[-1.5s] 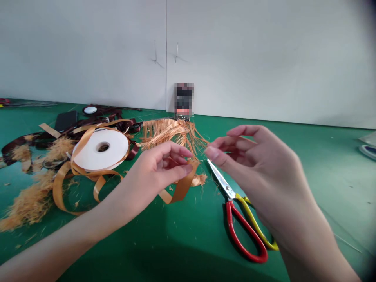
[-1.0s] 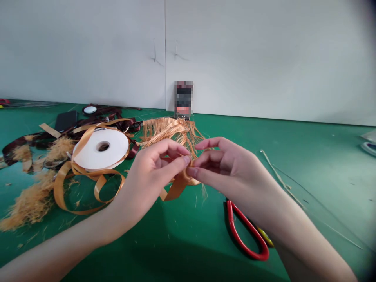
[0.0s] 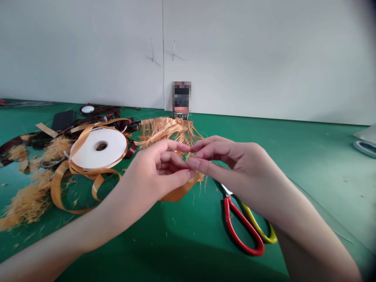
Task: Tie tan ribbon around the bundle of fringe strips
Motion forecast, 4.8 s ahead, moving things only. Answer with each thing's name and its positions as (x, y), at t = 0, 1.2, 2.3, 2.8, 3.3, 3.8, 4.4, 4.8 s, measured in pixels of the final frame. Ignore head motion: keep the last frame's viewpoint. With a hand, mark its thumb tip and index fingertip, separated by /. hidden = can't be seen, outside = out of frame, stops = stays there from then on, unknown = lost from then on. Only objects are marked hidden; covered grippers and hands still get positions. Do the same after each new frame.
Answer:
short tan satin ribbon strip: (179, 192) (181, 191) (180, 197) (177, 194) (178, 193) (177, 194) (177, 190) (186, 186)
left hand: (198, 168)/(190, 153) (193, 169)/(190, 176) (197, 183)/(191, 163) (191, 176)/(185, 159) (192, 176)/(186, 161) (192, 178)/(187, 169) (190, 164)/(188, 176) (193, 156)/(193, 186)
right hand: (185, 159)/(188, 166) (192, 177)/(191, 152) (193, 169)/(193, 153) (199, 149)/(203, 139) (193, 161)/(198, 150) (205, 155)/(215, 145) (186, 177)/(189, 158) (195, 174)/(198, 157)

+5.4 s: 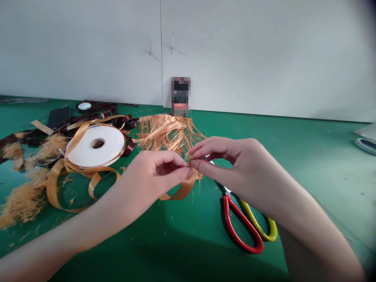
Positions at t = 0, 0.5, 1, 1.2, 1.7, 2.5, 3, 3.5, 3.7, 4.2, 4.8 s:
short tan satin ribbon strip: (184, 190) (185, 193) (184, 199) (184, 200) (176, 202) (186, 192) (190, 190) stops
left hand: (194, 167)/(190, 179) (189, 169)/(181, 183) (183, 175)/(177, 185) (182, 176)/(176, 188) (182, 175)/(174, 187) (189, 161)/(188, 167) (185, 154)/(183, 163) (189, 160)/(187, 168) (189, 160)/(186, 167) (178, 149)/(179, 158) (179, 145)/(178, 148)
right hand: (192, 162)/(191, 164) (199, 157)/(195, 165) (198, 161)/(185, 162) (200, 160)/(189, 156) (203, 157)/(190, 150) (194, 164)/(194, 149) (187, 169)/(189, 152) (189, 171)/(190, 154) (187, 169)/(189, 154) (188, 169)/(190, 151) (186, 167)/(190, 150)

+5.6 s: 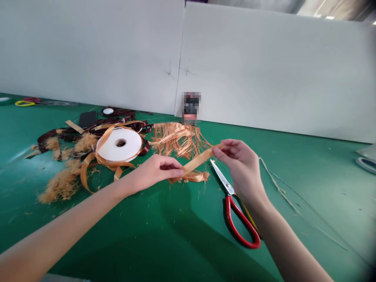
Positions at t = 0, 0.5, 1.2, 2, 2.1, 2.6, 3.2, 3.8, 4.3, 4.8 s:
short tan satin ribbon strip: (197, 161) (197, 173) (194, 169) (188, 192) (180, 196) (184, 198) (183, 185) (184, 176) (194, 176) (190, 194)
left hand: (187, 173)/(185, 176) (167, 170)/(169, 164) (188, 162)/(188, 150) (193, 173)/(188, 164) (191, 170)/(186, 165) (197, 171)/(194, 158) (198, 165)/(194, 149) (199, 159)/(196, 147) (201, 153)/(196, 158) (199, 157)/(194, 163)
right hand: (213, 148)/(221, 143) (232, 173)/(238, 172) (190, 165)/(192, 171) (187, 166)/(193, 173) (188, 164)/(192, 172) (194, 161)/(198, 166) (197, 147)/(200, 141) (199, 152)/(204, 142) (201, 158)/(201, 147) (200, 162)/(211, 148)

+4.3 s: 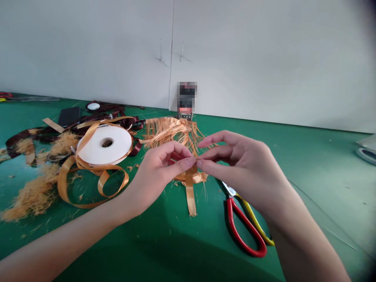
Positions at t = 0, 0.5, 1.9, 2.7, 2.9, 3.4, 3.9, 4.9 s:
short tan satin ribbon strip: (190, 188) (185, 219) (174, 219) (176, 175) (130, 160) (166, 189) (178, 189) (141, 211)
left hand: (199, 157)/(192, 162) (197, 163)/(189, 170) (189, 170)/(183, 167) (196, 154)/(189, 147) (199, 159)/(191, 149) (201, 166)/(192, 155) (204, 183)/(200, 170) (167, 183)/(172, 174)
right hand: (199, 163)/(199, 149) (197, 171)/(213, 150) (194, 167)/(220, 154) (200, 151)/(205, 142) (196, 155)/(203, 141) (210, 139)/(236, 132) (208, 148)/(231, 141) (199, 171)/(201, 172)

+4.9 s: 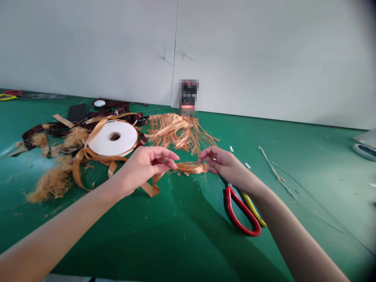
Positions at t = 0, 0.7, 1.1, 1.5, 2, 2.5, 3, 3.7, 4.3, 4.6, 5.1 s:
short tan satin ribbon strip: (153, 188) (174, 173) (178, 167) (184, 163) (187, 160) (189, 158) (188, 159) (190, 162) (185, 159) (184, 162) (187, 160)
left hand: (174, 166)/(178, 159) (196, 160)/(190, 153) (197, 150)/(193, 148) (201, 141)/(199, 141) (198, 139)/(195, 141) (194, 146)/(193, 140) (192, 151)/(192, 147) (188, 162)/(187, 145) (196, 136)/(188, 128) (201, 140)/(195, 132) (201, 140)/(194, 134)
right hand: (201, 158)/(203, 159) (187, 159)/(188, 159) (192, 155)/(195, 153) (198, 143)/(199, 145) (199, 141)/(200, 144) (197, 139)/(200, 144) (194, 144)/(195, 144) (192, 143)/(193, 148) (204, 126)/(200, 135) (198, 138)/(201, 127) (204, 137)/(207, 125)

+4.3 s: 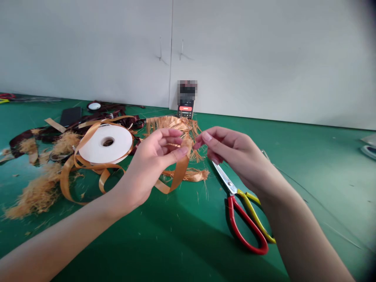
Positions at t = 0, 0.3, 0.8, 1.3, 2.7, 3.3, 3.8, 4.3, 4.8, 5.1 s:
short tan satin ribbon strip: (179, 174) (178, 179) (181, 176) (182, 176) (183, 180) (172, 185) (194, 164) (197, 162) (197, 166) (197, 165)
left hand: (192, 146)/(182, 136) (198, 152)/(190, 141) (198, 151)/(190, 143) (197, 151)/(190, 142) (196, 148)/(194, 134) (200, 161)/(195, 151) (200, 167)/(194, 151) (206, 167)/(195, 155) (206, 171)/(196, 158) (206, 171)/(196, 159)
right hand: (200, 134)/(197, 144) (194, 151)/(197, 135) (200, 149)/(205, 133) (201, 147)/(207, 132) (199, 165)/(216, 143) (198, 156)/(197, 156) (197, 155)/(197, 157) (195, 160)/(199, 165) (203, 160)/(203, 166) (204, 158)/(202, 166)

